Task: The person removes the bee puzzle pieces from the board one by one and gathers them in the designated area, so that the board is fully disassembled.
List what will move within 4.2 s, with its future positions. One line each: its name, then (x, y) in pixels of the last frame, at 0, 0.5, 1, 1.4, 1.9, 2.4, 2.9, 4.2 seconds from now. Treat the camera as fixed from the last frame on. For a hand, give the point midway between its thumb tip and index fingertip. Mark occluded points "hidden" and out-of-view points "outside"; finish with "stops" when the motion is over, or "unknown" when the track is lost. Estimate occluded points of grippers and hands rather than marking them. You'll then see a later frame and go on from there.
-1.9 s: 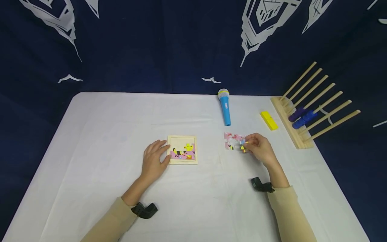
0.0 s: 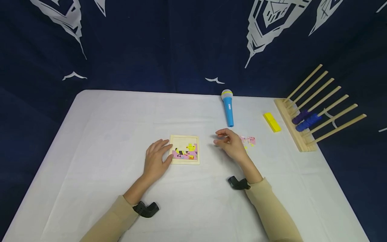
puzzle piece with yellow bee face: (192, 147) (192, 147) (190, 147) (190, 147) (191, 147) (191, 147) (192, 147) (224, 139)
right hand: (220, 137) (197, 142) (195, 144) (195, 145) (195, 146) (195, 147) (194, 148) (229, 137)

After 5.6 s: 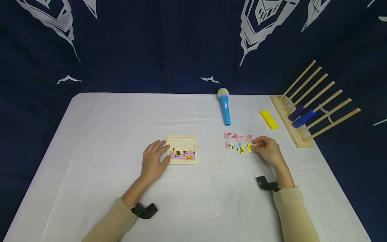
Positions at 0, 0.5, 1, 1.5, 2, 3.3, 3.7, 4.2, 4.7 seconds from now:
right hand: (257, 145) (257, 145) (256, 145) (257, 144) (243, 135) (177, 151) (177, 153) stops

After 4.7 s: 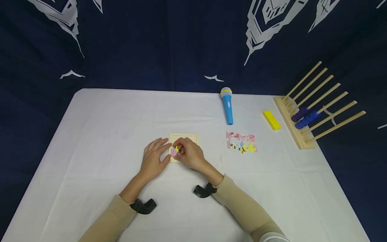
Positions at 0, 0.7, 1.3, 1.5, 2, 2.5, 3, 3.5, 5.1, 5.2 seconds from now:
pink corner puzzle piece with bee tail: (175, 151) (180, 147) (212, 147) (222, 149) (232, 152) (232, 155) stops
right hand: (179, 153) (183, 143) (214, 143) (226, 146) (238, 150) (236, 153) (237, 154) (236, 151) (184, 151) (184, 151)

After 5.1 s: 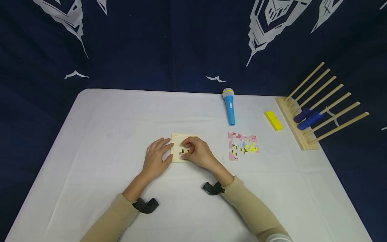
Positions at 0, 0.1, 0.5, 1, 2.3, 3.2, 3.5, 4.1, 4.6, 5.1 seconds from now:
pink edge puzzle piece with bee belly and legs: (184, 153) (184, 153) (184, 152) (184, 152) (185, 153) (238, 150) (244, 155) stops
right hand: (186, 151) (187, 152) (187, 152) (188, 153) (187, 154) (242, 147) (249, 152) (250, 154) (249, 152) (221, 145)

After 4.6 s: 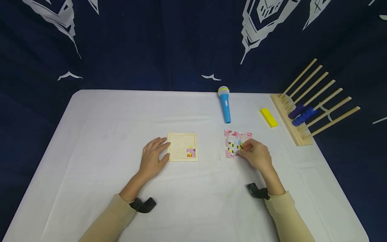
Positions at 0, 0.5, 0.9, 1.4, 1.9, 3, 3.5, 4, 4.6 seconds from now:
pink corner puzzle piece with orange honey pot: (191, 153) (191, 153) (191, 153) (191, 152) (191, 151) (191, 151) (191, 151) (201, 145) (252, 148)
right hand: (245, 149) (216, 143) (197, 146) (191, 149) (192, 150) (192, 152) (192, 151) (202, 142) (254, 145)

